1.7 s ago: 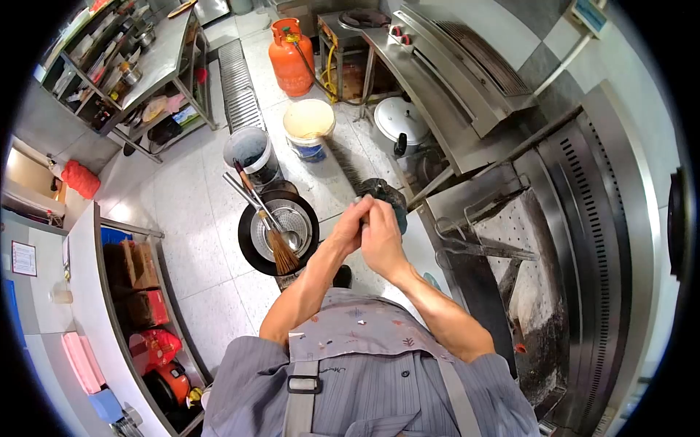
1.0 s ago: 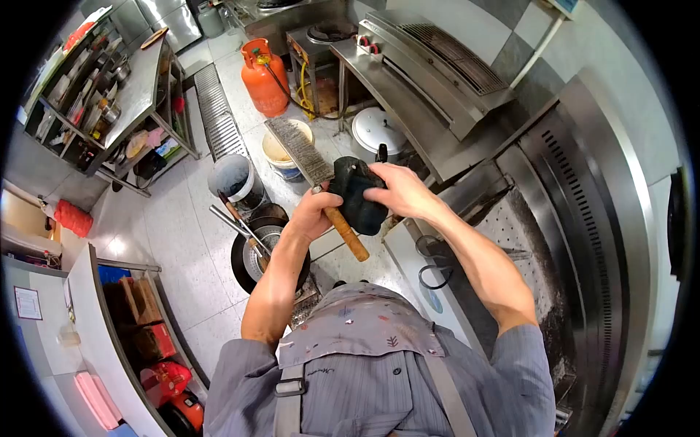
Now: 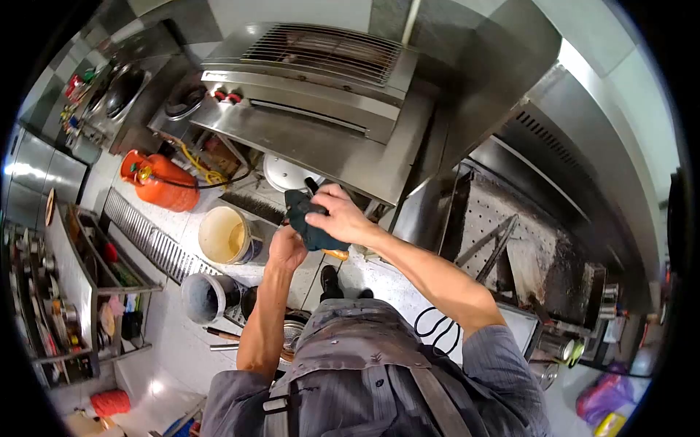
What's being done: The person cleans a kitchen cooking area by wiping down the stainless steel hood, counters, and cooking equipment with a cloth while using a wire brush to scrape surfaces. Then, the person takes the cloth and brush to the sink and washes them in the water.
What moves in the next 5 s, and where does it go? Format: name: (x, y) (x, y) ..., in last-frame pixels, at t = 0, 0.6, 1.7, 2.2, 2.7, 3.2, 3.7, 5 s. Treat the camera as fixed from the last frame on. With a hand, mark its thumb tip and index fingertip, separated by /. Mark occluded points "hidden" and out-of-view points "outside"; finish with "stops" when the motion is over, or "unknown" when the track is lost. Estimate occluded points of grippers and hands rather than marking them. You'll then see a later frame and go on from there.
wire brush with wooden handle: (279, 220) (271, 189) (178, 162) (261, 117) (283, 122) (239, 140) (171, 184) (148, 202)
dark teal cloth: (312, 222) (381, 174) (209, 137) (414, 132) (422, 93) (397, 154) (273, 135) (192, 135)
left hand: (303, 225)/(308, 212) (294, 191)/(298, 176) (190, 164)/(196, 154) (270, 131)/(284, 122) (296, 137)/(309, 129) (250, 155)/(262, 142) (183, 189)/(190, 176) (159, 198)/(162, 188)
right hand: (310, 217)/(313, 204) (385, 166)/(387, 157) (218, 137)/(223, 131) (416, 133)/(430, 126) (420, 100)/(420, 92) (408, 147)/(413, 138) (263, 138)/(264, 126) (181, 147)/(180, 146)

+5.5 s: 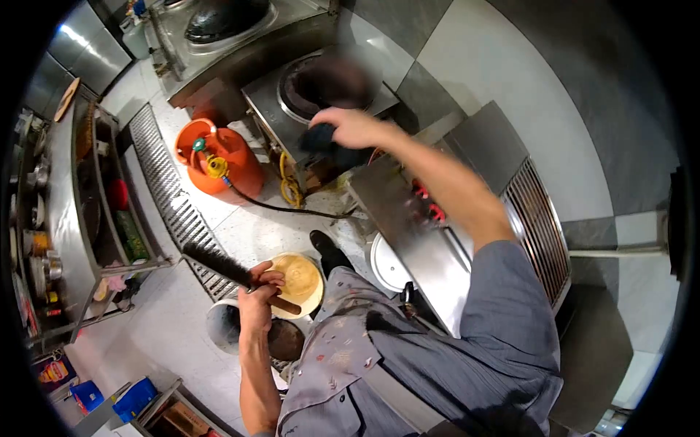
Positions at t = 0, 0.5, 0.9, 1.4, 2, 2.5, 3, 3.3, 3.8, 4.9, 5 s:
wire brush with wooden handle: (245, 281) (279, 167) (290, 157) (299, 147) (280, 160) (273, 165) (257, 151) (245, 141) (241, 136) (231, 146) (224, 147)
dark teal cloth: (331, 144) (448, 117) (423, 125) (385, 97) (417, 126) (419, 119) (415, 137) (414, 95) (428, 127) (418, 129) (409, 127)
left hand: (273, 289)/(271, 265) (300, 179)/(305, 163) (313, 167)/(317, 155) (323, 155)/(325, 145) (307, 168)/(307, 154) (300, 172)/(302, 159) (280, 161)/(287, 147) (257, 155)/(270, 143) (252, 148)/(266, 138) (234, 160)/(247, 152) (228, 161)/(240, 152)
right hand: (332, 135)/(315, 128) (444, 105)/(437, 102) (422, 124)/(418, 119) (393, 91)/(388, 82) (434, 135)/(415, 124) (409, 111)/(412, 103) (428, 138)/(413, 128) (420, 98)/(427, 87) (416, 129)/(426, 120) (407, 127)/(420, 123) (400, 127)/(410, 120)

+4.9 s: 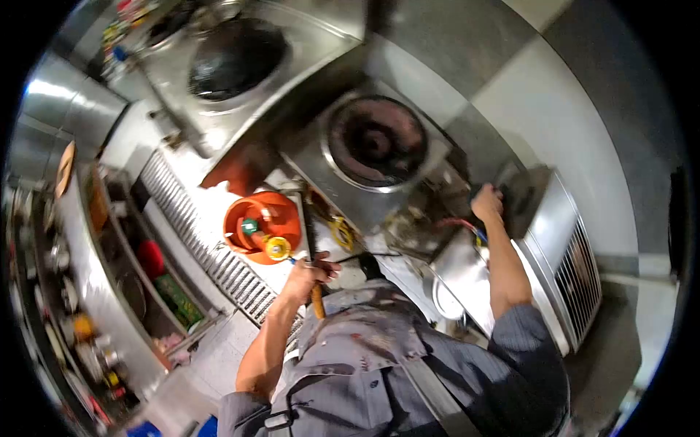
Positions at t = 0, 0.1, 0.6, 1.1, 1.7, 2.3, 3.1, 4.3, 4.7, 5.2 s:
wire brush with wooden handle: (312, 257) (302, 258) (250, 305) (190, 364) (140, 311) (87, 226) (65, 130) (52, 149) (38, 187) (33, 227)
dark teal cloth: (486, 198) (479, 197) (289, 248) (160, 298) (128, 233) (91, 158) (92, 96) (53, 127) (42, 166) (32, 210)
left hand: (325, 278)/(327, 255) (317, 279)/(319, 256) (266, 321)/(262, 296) (202, 369)/(197, 352) (147, 316)/(148, 301) (90, 225)/(94, 217) (66, 128)/(71, 119) (52, 144)/(54, 149) (39, 181)/(40, 187) (34, 222)/(36, 222)
right hand: (477, 198)/(486, 189) (470, 199)/(478, 186) (300, 249)/(287, 234) (165, 299)/(154, 286) (128, 232)/(126, 225) (89, 155)/(92, 153) (92, 91)/(93, 93) (52, 124)/(53, 129) (40, 162)/(42, 168) (31, 208)/(32, 212)

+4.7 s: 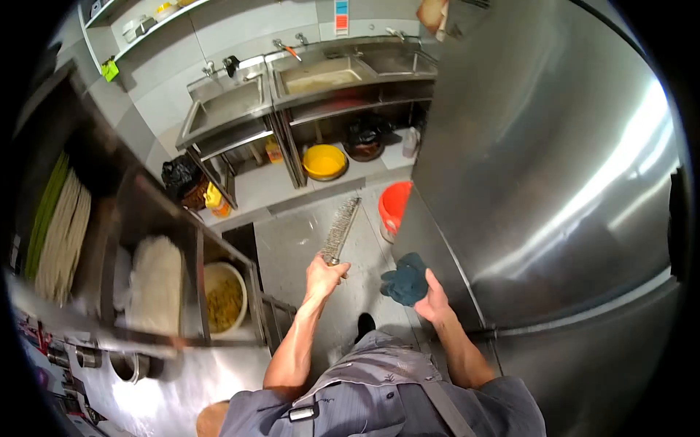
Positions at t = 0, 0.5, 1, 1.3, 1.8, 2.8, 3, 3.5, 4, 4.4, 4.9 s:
wire brush with wooden handle: (332, 251) (279, 149) (296, 74) (307, 81) (305, 92) (309, 82) (306, 81) (291, 85) (300, 83) (297, 84) (298, 89)
dark teal cloth: (405, 280) (327, 147) (340, 68) (343, 67) (345, 89) (334, 87) (338, 87) (348, 91) (349, 88) (349, 95) (348, 98)
red and white rag: hidden hidden hidden hidden hidden (317, 73) (317, 63) (313, 38) stops
left hand: (345, 264)/(332, 253) (290, 157)/(287, 165) (296, 80)/(292, 81) (307, 83)/(302, 86) (308, 93)/(304, 97) (311, 84)/(307, 88) (309, 84)/(304, 87) (289, 86)/(288, 89) (300, 87)/(296, 86) (293, 85)/(292, 88) (297, 92)/(296, 95)
right hand: (427, 269)/(406, 264) (339, 134)/(327, 140) (349, 61)/(342, 62) (344, 61)/(344, 64) (347, 86)/(347, 83) (338, 82)/(334, 83) (341, 83)/(338, 82) (354, 84)/(351, 84) (350, 84)/(353, 81) (354, 91)/(354, 91) (347, 93)/(347, 94)

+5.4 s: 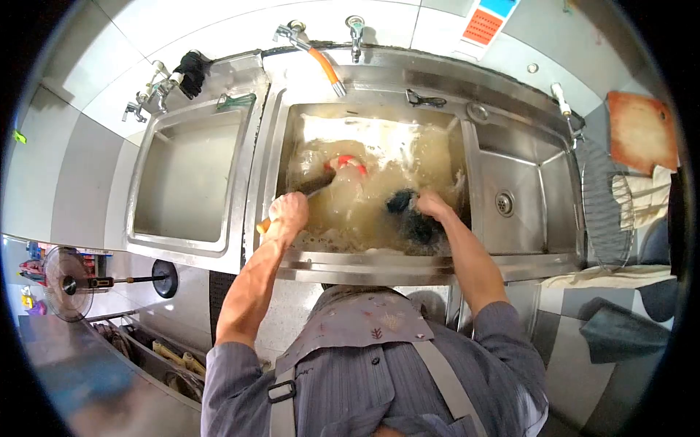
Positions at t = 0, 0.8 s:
wire brush with wooden handle: (306, 191) (352, 192)
left hand: (298, 203)/(297, 203) (344, 209)/(339, 203)
right hand: (420, 203)/(420, 196) (424, 177)/(419, 176)

